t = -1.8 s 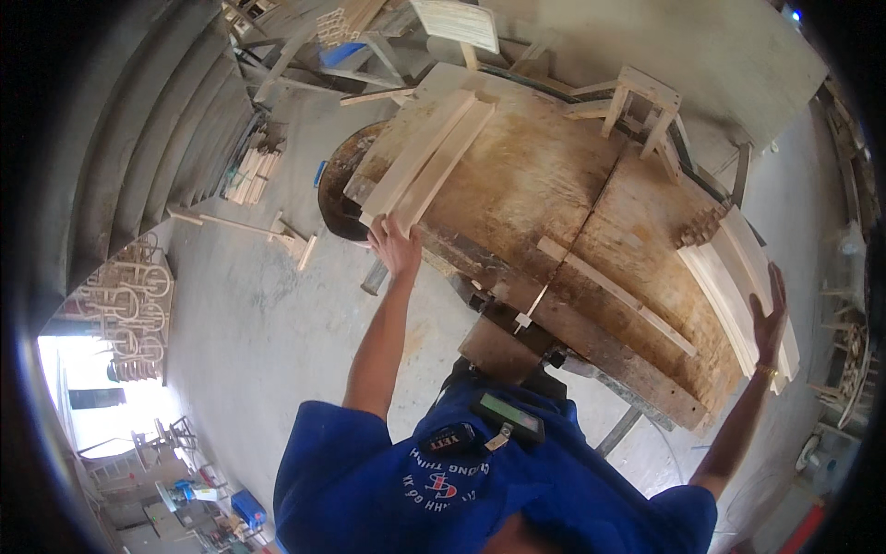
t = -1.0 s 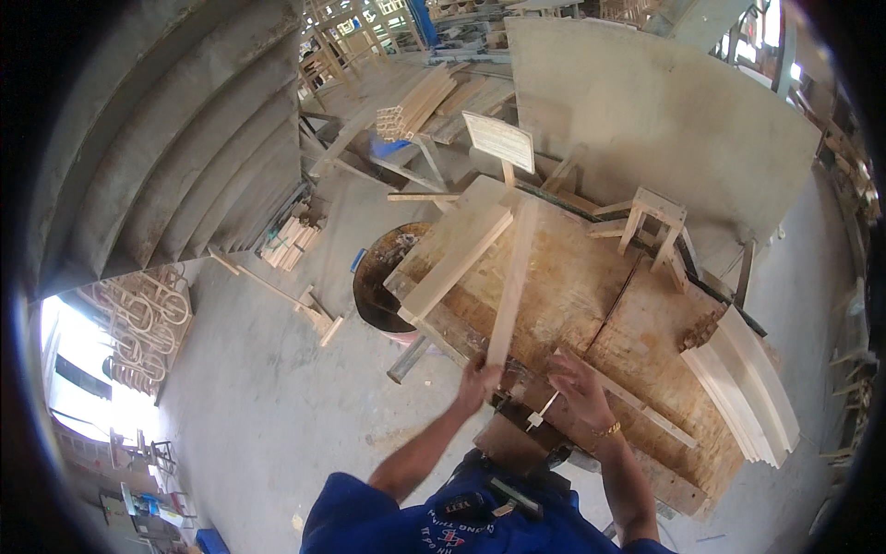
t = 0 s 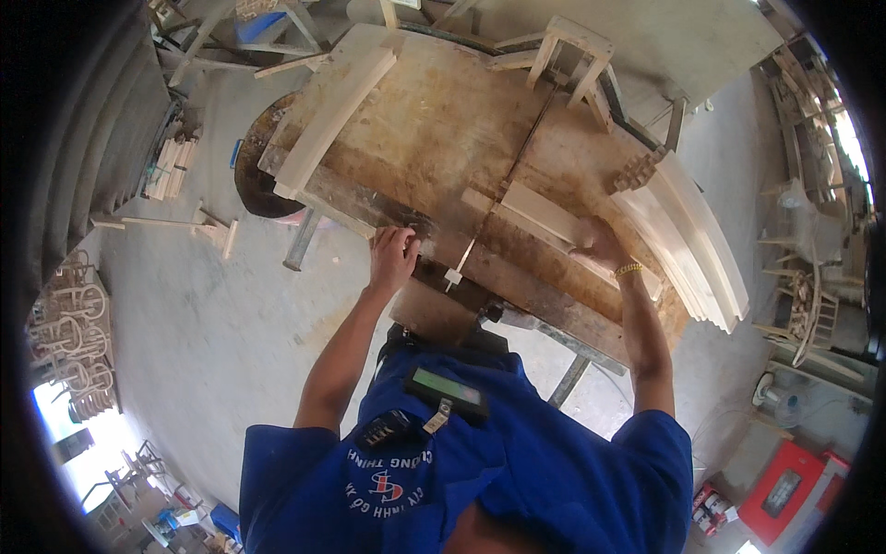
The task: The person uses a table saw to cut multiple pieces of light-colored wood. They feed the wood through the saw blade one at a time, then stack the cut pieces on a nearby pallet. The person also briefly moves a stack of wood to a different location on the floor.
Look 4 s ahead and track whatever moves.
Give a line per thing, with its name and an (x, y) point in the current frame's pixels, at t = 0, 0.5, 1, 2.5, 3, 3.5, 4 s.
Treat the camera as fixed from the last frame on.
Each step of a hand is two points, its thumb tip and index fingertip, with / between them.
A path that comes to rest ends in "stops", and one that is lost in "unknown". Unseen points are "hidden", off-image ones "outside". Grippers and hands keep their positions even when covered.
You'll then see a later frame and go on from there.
right hand: (569, 249)/(579, 212) (551, 236)/(563, 206) (552, 237)/(566, 208) (543, 239)/(566, 198) (544, 238)/(566, 199) (540, 233)/(566, 196) (547, 238)/(568, 201)

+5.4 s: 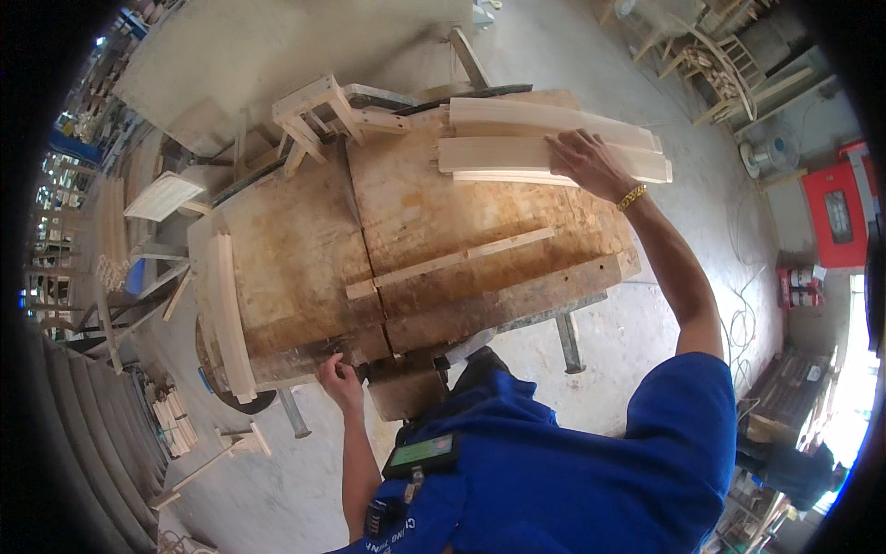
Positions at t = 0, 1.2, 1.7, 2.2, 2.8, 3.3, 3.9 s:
light wooden plank: (231, 316) (226, 310) (251, 277) (440, 227) (465, 233) stops
plywood sliding saw table: (395, 249) (339, 267) stops
left hand: (342, 364)/(339, 354) (244, 353)/(216, 354) (335, 323)/(306, 323) (363, 340)/(351, 330) (354, 344)/(340, 338) stops
right hand: (554, 173)/(544, 136) (563, 155)/(548, 126) (374, 317)/(358, 249) (444, 253)/(417, 212) (445, 258)/(432, 223) (431, 256)/(419, 229) (430, 257)/(418, 229)

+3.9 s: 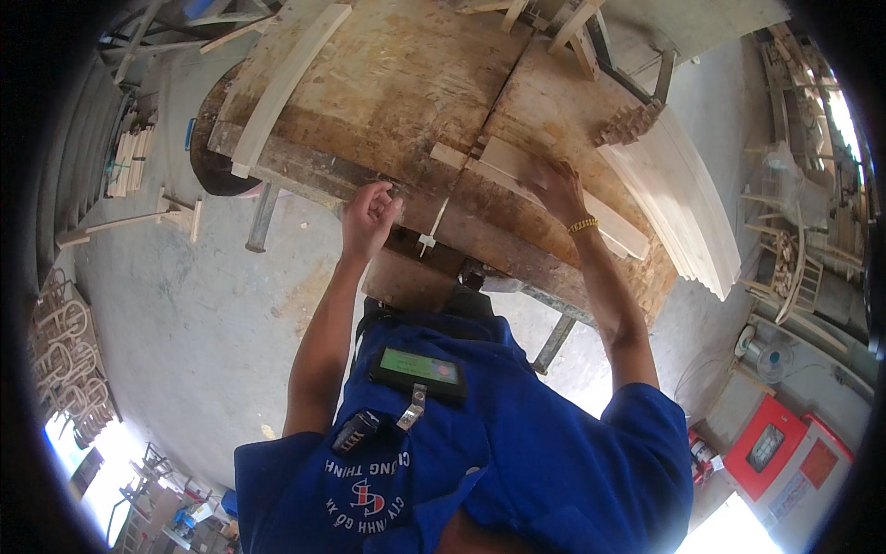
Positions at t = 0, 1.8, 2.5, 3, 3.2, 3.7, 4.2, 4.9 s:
light wooden plank: (558, 193) (564, 193) (563, 195) (569, 193) (552, 190) (598, 208) (718, 194) hidden
light wooden plank: (285, 86) (285, 86) (285, 86) (285, 86) (285, 86) (285, 86) (285, 86) (299, 72)
plywood sliding saw table: (446, 125) (448, 120) (447, 122) (455, 123) (438, 127) (514, 142) (509, 136) (466, 124)
left hand: (399, 200)/(391, 185) (407, 190)/(397, 182) (406, 188)/(397, 180) (407, 191)/(398, 183) (387, 196)/(380, 190) (383, 198)/(379, 194) (399, 200)/(391, 193) (283, 144)/(263, 132)
right hand: (522, 184)/(532, 153) (513, 187)/(535, 147) (515, 188)/(535, 147) (514, 187)/(537, 144) (529, 192)/(547, 159) (570, 211)/(582, 185) (706, 190)/(717, 172) (580, 196)/(601, 158)

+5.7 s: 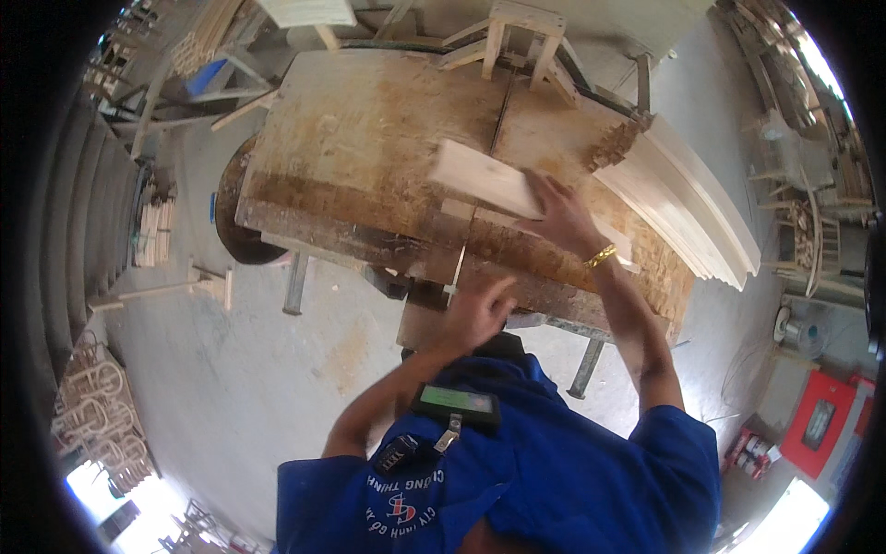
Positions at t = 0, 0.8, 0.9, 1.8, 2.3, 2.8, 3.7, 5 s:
light wooden plank: (523, 198) (565, 221) (563, 221) (563, 221) (565, 216) (566, 216) (570, 222) hidden
plywood sliding saw table: (454, 177) (448, 178) (446, 178) (447, 176) (447, 174) (448, 174) (475, 175) (479, 185)
left hand: (512, 302)/(510, 277) (413, 258)/(400, 238) (411, 260)/(399, 240) (416, 254)/(405, 240) (420, 251)/(408, 239) (420, 251)/(410, 241) (410, 254)/(402, 246) (409, 246)/(401, 239)
right hand: (517, 222)/(527, 167) (543, 225)/(552, 197) (542, 226)/(551, 197) (526, 234)/(542, 192) (527, 232)/(544, 184) (523, 229)/(543, 184) (551, 232)/(568, 200) (612, 309)/(625, 291)

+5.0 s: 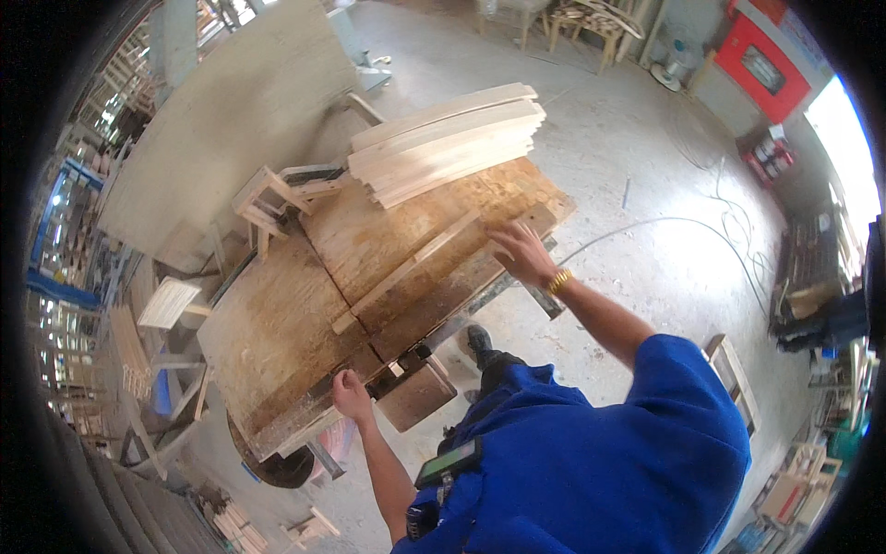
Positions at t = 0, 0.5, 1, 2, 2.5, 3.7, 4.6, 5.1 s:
stack of light wooden planks: (446, 143) (446, 143) (446, 143) (463, 145) (471, 152) (468, 193) (462, 157) (634, 268)
left hand: (349, 365)/(343, 367) (467, 273)/(468, 269) (441, 138)/(441, 144) (484, 135)/(467, 157) (505, 139)/(490, 172) (482, 192)/(472, 197) (502, 162)/(476, 189) (686, 269)/(668, 299)
right hand: (495, 254)/(488, 234) (614, 404)/(619, 400) (679, 349)/(683, 345) (580, 139)/(571, 143) (508, 131)/(504, 144) (440, 148)/(428, 162) unknown

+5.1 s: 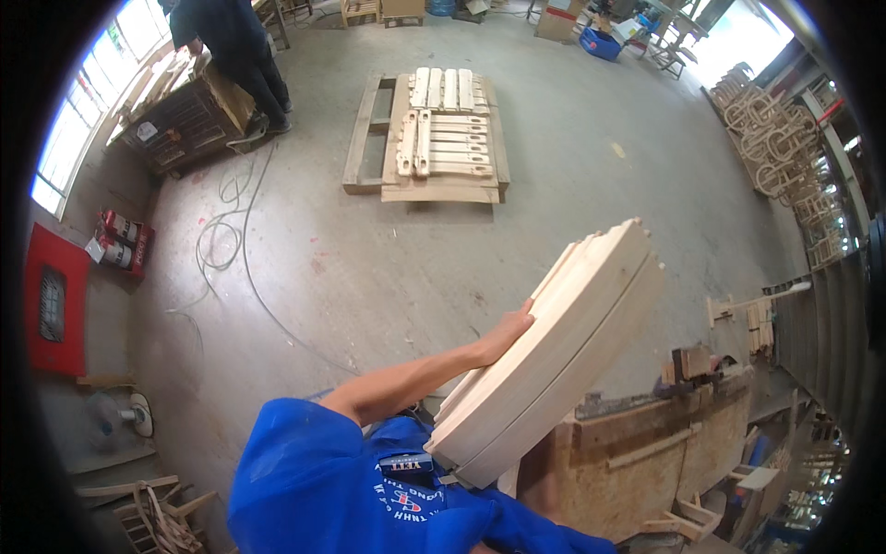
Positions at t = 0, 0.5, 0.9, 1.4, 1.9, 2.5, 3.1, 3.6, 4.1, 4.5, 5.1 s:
stack of light wooden planks: (551, 353) (528, 146) (547, 76) (573, 69) (525, 102) (460, 133) (454, 137) (457, 132) stops
left hand: (533, 314)/(529, 299) (494, 157)/(495, 161) (526, 97)/(518, 99) (552, 90)/(542, 98) (512, 125)/(505, 136) (446, 149)/(445, 159) (439, 151)/(445, 164) (442, 141)/(438, 152) (523, 146)/(510, 161) (620, 153)/(610, 162) (643, 193)/(633, 199)

